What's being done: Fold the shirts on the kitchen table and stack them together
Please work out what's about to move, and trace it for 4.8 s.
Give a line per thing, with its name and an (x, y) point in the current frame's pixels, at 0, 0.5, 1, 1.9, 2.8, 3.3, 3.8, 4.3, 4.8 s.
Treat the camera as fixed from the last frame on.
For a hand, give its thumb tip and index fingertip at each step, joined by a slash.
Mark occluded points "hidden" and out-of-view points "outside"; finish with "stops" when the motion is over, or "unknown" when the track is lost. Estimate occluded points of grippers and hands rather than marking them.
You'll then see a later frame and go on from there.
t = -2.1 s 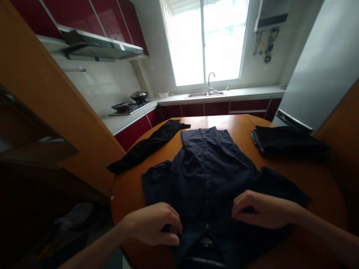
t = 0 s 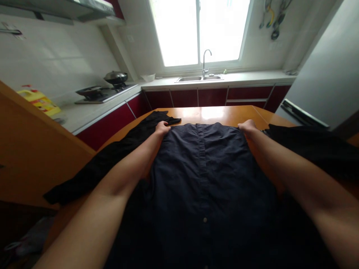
navy blue button-up shirt: (204, 191) (205, 191) (207, 184) stops
left hand: (173, 127)/(169, 126) (172, 130)/(169, 128) (177, 123)/(176, 116) (202, 129)/(201, 123) (188, 129)/(189, 125) (187, 127)/(186, 123) (201, 131)/(203, 124) (204, 126)/(205, 120) (184, 130)/(182, 125)

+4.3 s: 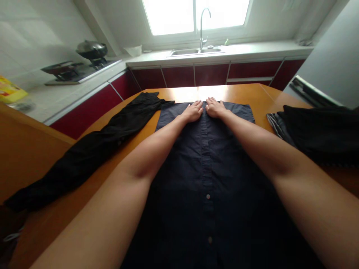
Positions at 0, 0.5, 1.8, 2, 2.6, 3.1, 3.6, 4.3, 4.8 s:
navy blue button-up shirt: (208, 173) (208, 173) (208, 173) (208, 173) (209, 174) (207, 172) (207, 186) (213, 181) (214, 188)
left hand: (203, 109)/(204, 102) (178, 115)/(176, 109) (180, 216)/(181, 186) outside/(207, 244) (123, 206)/(122, 185) (105, 200)/(97, 210) (97, 201)/(91, 196) (144, 171)/(144, 170) (151, 175)/(161, 164)
right hand: (206, 107)/(206, 100) (225, 110)/(227, 106) (261, 206)/(256, 180) (240, 268)/(227, 221) outside/(191, 224) (136, 262)/(130, 225) (151, 209)/(144, 204) (175, 189)/(174, 168) (174, 192)/(172, 180)

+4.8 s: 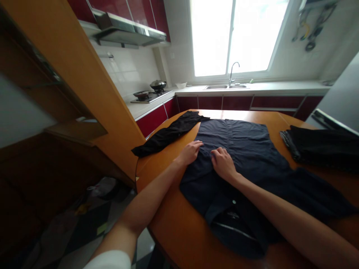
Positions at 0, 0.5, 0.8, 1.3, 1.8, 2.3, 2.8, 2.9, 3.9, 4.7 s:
navy blue button-up shirt: (234, 166) (234, 166) (234, 166) (234, 166) (228, 164) (227, 162) (229, 164) stops
left hand: (199, 149)/(204, 145) (204, 154)/(203, 144) (204, 157)/(207, 147) (200, 180)/(206, 167) (218, 172)/(226, 161) (274, 186)/(282, 180) (273, 167)/(271, 161) (274, 173)/(274, 167) (306, 218)/(304, 220) (277, 177)/(280, 166)
right hand: (213, 157)/(210, 154) (205, 166)/(206, 155) (206, 166)/(209, 153) (207, 164)/(209, 151) (341, 185)/(338, 181) (343, 195)/(345, 196) (288, 157)/(283, 157) (287, 159)/(283, 158) (290, 163)/(286, 165) (275, 161)/(271, 154)

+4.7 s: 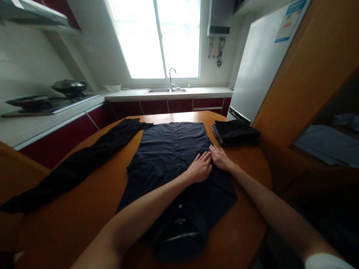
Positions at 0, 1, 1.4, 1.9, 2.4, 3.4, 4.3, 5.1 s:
left hand: (213, 167)/(213, 156) (209, 167)/(211, 156) (205, 159)/(207, 152) (205, 162)/(206, 154) (205, 162)/(206, 153) (201, 158)/(203, 150) (196, 126)/(196, 124) (158, 135)/(157, 131)
right hand: (210, 153)/(208, 148) (211, 160)/(210, 152) (211, 161)/(209, 152) (201, 140)/(198, 135) unknown

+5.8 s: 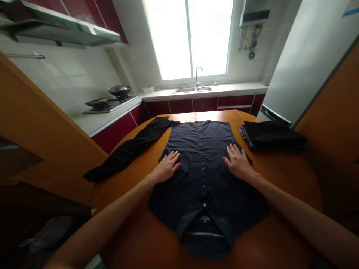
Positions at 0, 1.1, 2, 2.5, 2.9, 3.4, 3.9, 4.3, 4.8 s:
left hand: (181, 162)/(181, 154) (180, 166)/(177, 155) (178, 215)/(184, 186) (188, 242)/(198, 227) (187, 202)/(190, 197) (195, 210)/(204, 195) (205, 224)/(210, 196) (204, 195)/(208, 179) (202, 200)/(202, 183)
right hand: (225, 157)/(227, 147) (231, 155)/(235, 146) (228, 199)/(219, 177) (228, 232)/(222, 227) (224, 201)/(218, 197) (225, 199)/(218, 188) (210, 220)/(204, 194) (210, 194)/(205, 178) (212, 191)/(212, 186)

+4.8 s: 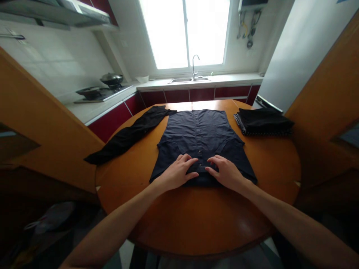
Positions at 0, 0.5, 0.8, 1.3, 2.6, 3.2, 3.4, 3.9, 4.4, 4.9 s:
left hand: (197, 175)/(198, 162) (196, 179)/(192, 173) (193, 188)/(194, 179) (185, 178)/(188, 174) (204, 189)/(208, 167) (206, 181)/(211, 167) (204, 179)/(209, 164) (200, 187)/(204, 166) (181, 188)/(191, 173) (174, 181)/(191, 174)
right hand: (207, 168)/(207, 164) (206, 172)/(207, 166) (209, 177)/(206, 173) (213, 173)/(211, 165) (210, 186)/(208, 165) (215, 179)/(207, 164) (211, 182)/(206, 165) (209, 187)/(205, 168) (222, 185)/(211, 173) (234, 179)/(215, 176)

